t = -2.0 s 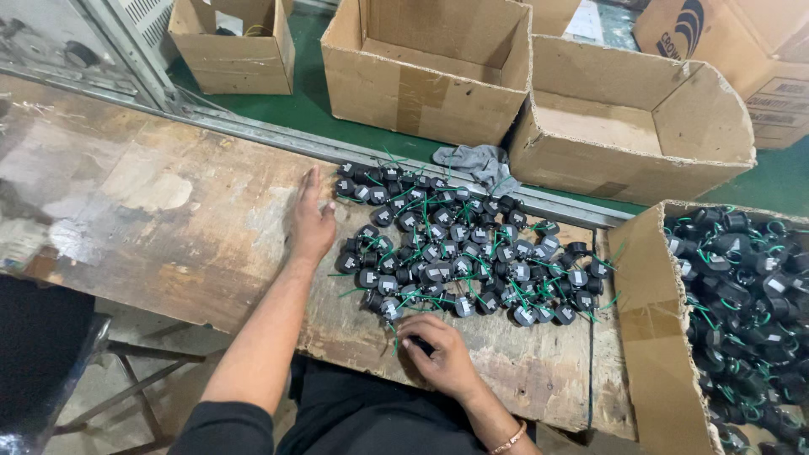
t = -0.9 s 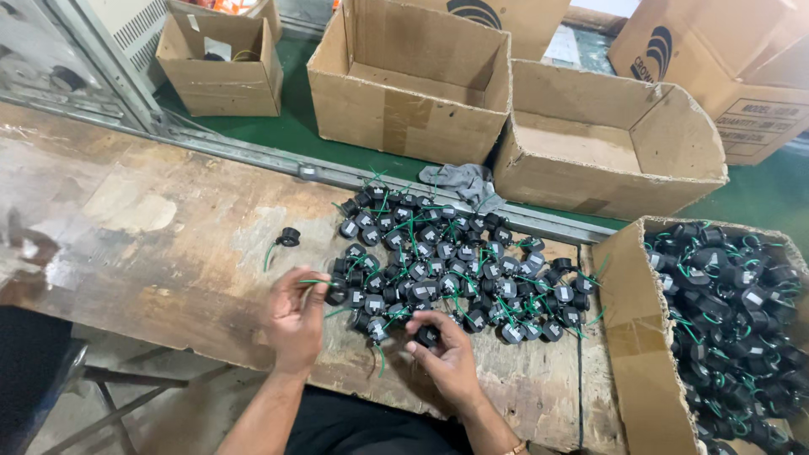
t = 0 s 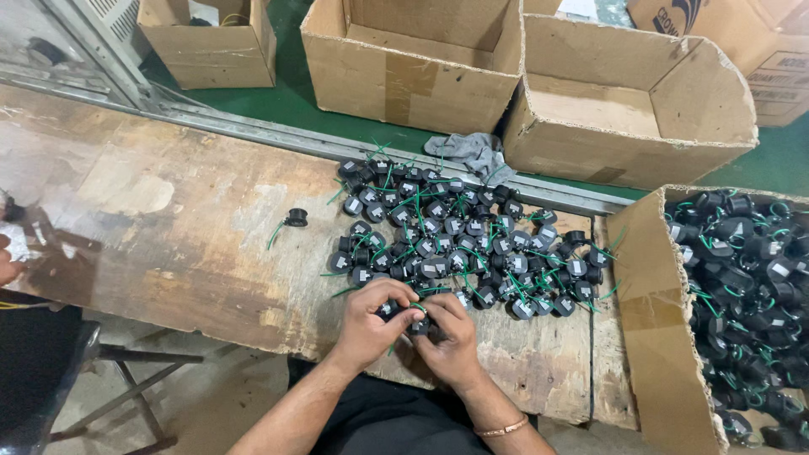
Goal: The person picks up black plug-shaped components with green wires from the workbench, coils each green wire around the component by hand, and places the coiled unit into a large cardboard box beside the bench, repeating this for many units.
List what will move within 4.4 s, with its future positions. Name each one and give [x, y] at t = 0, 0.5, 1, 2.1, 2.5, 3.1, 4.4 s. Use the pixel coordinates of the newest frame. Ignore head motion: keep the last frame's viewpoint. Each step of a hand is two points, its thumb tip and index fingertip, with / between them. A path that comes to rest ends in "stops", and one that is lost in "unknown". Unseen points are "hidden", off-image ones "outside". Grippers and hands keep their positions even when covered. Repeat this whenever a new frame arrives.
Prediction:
black plug with green wire: [421, 326] [428, 324] [428, 330] [437, 338] [473, 332] [705, 240] hidden
black plug with green wire: [340, 263] [340, 263] [340, 263] [340, 259] [335, 262] [336, 260] [440, 287]
left hand: [417, 314]/[404, 305] [376, 233]/[377, 222] [433, 312]/[444, 302] [355, 262]/[344, 245] [351, 260]/[342, 250] [351, 260]/[341, 247] [440, 279]/[438, 269]
right hand: [415, 331]/[419, 308] [416, 323]/[412, 302] [414, 339]/[422, 301] [404, 333]/[430, 327] [437, 330]/[458, 320] [682, 232]/[737, 211] [422, 303]/[429, 268]

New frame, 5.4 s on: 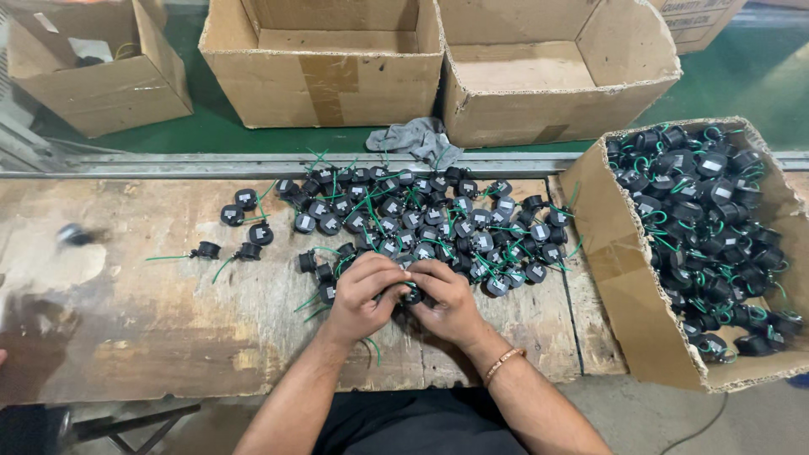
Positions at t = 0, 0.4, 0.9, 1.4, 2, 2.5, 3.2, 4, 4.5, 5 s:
black plug with green wire: [410, 293] [446, 275] [444, 280] [427, 302] [429, 304] [442, 295] hidden hidden hidden hidden
black plug with green wire: hidden hidden [363, 275] [401, 295] [407, 300] [421, 290] [440, 276] [444, 293] [428, 303] [454, 261]
black plug with green wire: hidden hidden hidden hidden hidden hidden [341, 250] [425, 288] [412, 297] [474, 263]
left hand: [410, 287]/[404, 275] [361, 250]/[350, 241] [363, 257]/[361, 250] [395, 283]/[398, 283] [411, 291]/[388, 284] [397, 281]/[385, 272] [333, 242]/[332, 238] [405, 290]/[414, 281] [417, 289]/[398, 279] [401, 275]/[401, 248]
right hand: [409, 298]/[408, 276] [424, 277]/[437, 259] [427, 275]/[430, 261] [401, 311]/[402, 276] [403, 308]/[410, 284] [410, 301]/[429, 277] [434, 281]/[430, 251] [412, 296]/[423, 271] [409, 304]/[409, 276] [456, 272]/[468, 253]

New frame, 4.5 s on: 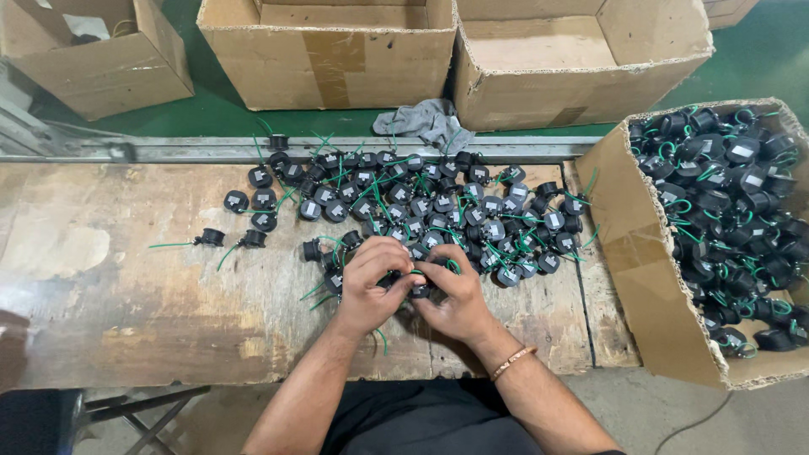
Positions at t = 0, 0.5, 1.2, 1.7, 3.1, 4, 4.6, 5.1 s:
black plug with green wire: [436, 293] [464, 250] hidden hidden [477, 248] hidden hidden hidden
black plug with green wire: [420, 287] [485, 253] [445, 294] [456, 293] [516, 257] hidden hidden hidden
black plug with green wire: hidden [407, 257] [413, 273] [431, 283] [499, 237] hidden hidden hidden
left hand: [425, 279]/[406, 269] [409, 265]/[409, 237] [417, 280]/[404, 286] [410, 266]/[405, 234] [414, 275]/[398, 257] [415, 260]/[407, 247] [425, 276]/[428, 261] [420, 274]/[421, 267]
right hand: [416, 294]/[417, 266] [466, 262]/[478, 242] [416, 297]/[420, 257] [421, 301]/[428, 264] [483, 251]/[498, 227] [755, 247]/[781, 236] [484, 290]/[489, 273] [446, 273]/[448, 261]

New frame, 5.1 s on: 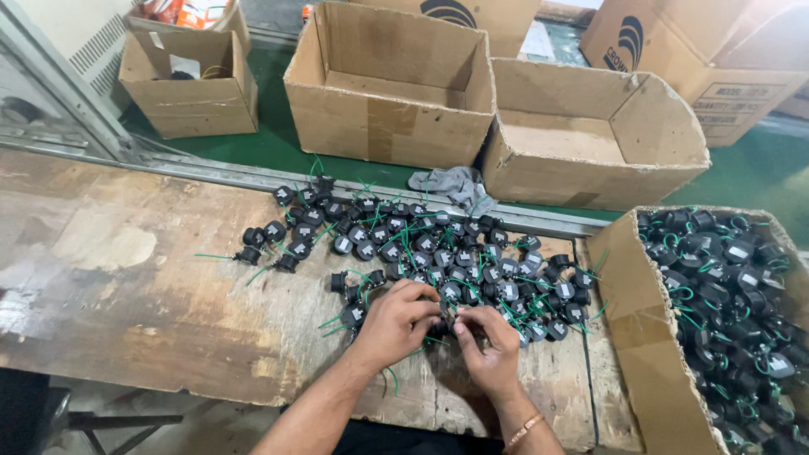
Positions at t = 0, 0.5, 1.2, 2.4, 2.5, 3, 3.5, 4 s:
black plug with green wire: [437, 327] [424, 324] [430, 326] [457, 313] [459, 312] [457, 313] [457, 322] hidden
black plug with green wire: hidden hidden hidden hidden [409, 301] [407, 287] [409, 305] [438, 330]
left hand: [434, 321]/[436, 313] [414, 303]/[414, 300] [439, 318]/[417, 309] [408, 294]/[420, 288] [406, 287]/[411, 281] [396, 277]/[394, 274] [407, 288]/[405, 285] [432, 323]/[427, 321]
right hand: [458, 324]/[462, 312] [418, 355]/[425, 301] [423, 334]/[429, 306] [441, 312]/[450, 290] [444, 310]/[451, 289] [436, 313]/[446, 288] [429, 322]/[442, 289] [419, 338]/[421, 308]

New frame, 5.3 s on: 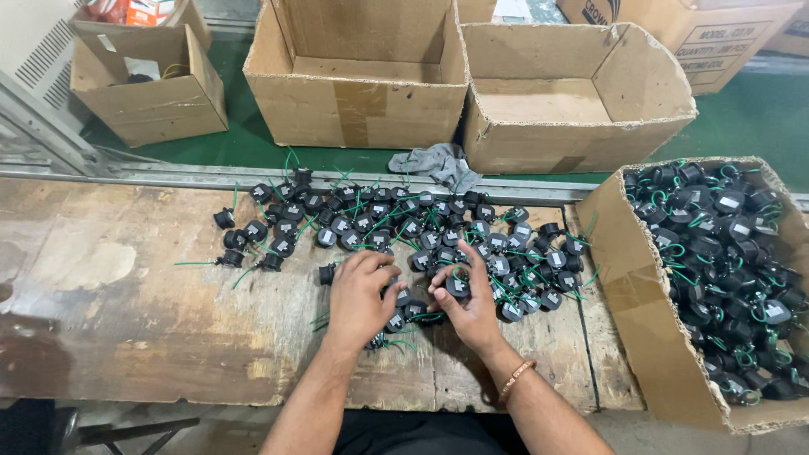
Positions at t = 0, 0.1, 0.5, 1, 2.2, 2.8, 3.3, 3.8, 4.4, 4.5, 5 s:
black plug with green wire: [458, 286] [460, 284] [461, 291] [435, 308] [442, 311] hidden hidden hidden hidden hidden hidden
black plug with green wire: hidden hidden [386, 276] [411, 307] [423, 304] [428, 306] [470, 299] [463, 307] [472, 303] stops
left hand: [402, 286]/[397, 273] [392, 280]/[391, 269] [372, 269]/[380, 261] [400, 296]/[405, 297] [429, 305]/[419, 288] [425, 302]/[415, 287] [413, 296]/[414, 276] [415, 306]/[416, 287] [397, 288]/[410, 273] [393, 285]/[408, 271] [413, 312]/[419, 293]
right hand: [437, 291]/[460, 244] [437, 287]/[446, 252] [438, 288]/[439, 277] [409, 324]/[414, 280] [423, 314]/[424, 285] [421, 318]/[427, 289] [439, 297]/[461, 288] [432, 303]/[453, 295] [439, 297]/[459, 291] [440, 295]/[452, 284] [442, 297]/[451, 277]

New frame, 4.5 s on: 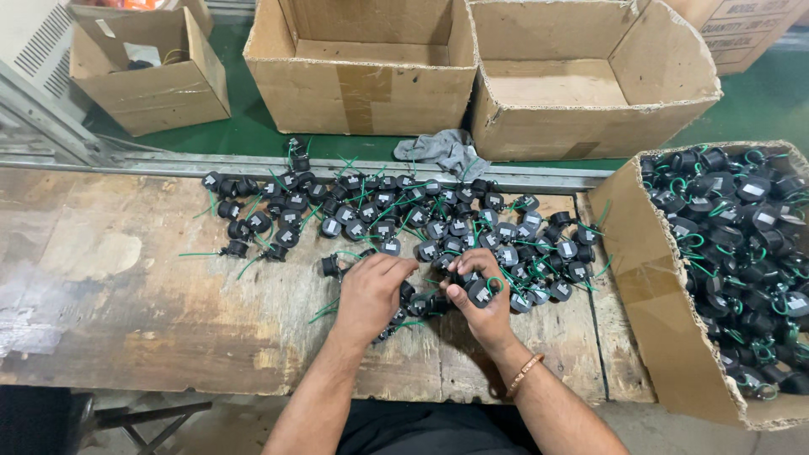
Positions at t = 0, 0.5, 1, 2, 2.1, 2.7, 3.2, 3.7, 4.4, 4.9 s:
black plug with green wire: [480, 293] [481, 298] [448, 312] [439, 320] [444, 319] [449, 318] [467, 313] [506, 286] [488, 287] [467, 305]
black plug with green wire: [436, 305] [436, 305] [424, 300] [417, 306] [421, 307] [429, 303] [440, 299] [484, 269] [469, 270] [445, 291]
left hand: [400, 275]/[414, 262] [419, 303]/[426, 284] [414, 293]/[407, 287] [407, 289]/[409, 286] [407, 289]/[410, 285] [430, 295]/[415, 290] [427, 292]/[417, 280] [422, 328]/[445, 320] [411, 294]/[408, 288] [416, 285]/[419, 282]
right hand: [447, 287]/[460, 275] [449, 289]/[458, 268] [417, 322]/[418, 280] [411, 326]/[414, 290] [414, 325]/[418, 289] [420, 317]/[430, 286] [430, 317]/[441, 283] [493, 287]/[482, 254] [464, 291]/[461, 259] [437, 317]/[429, 279]

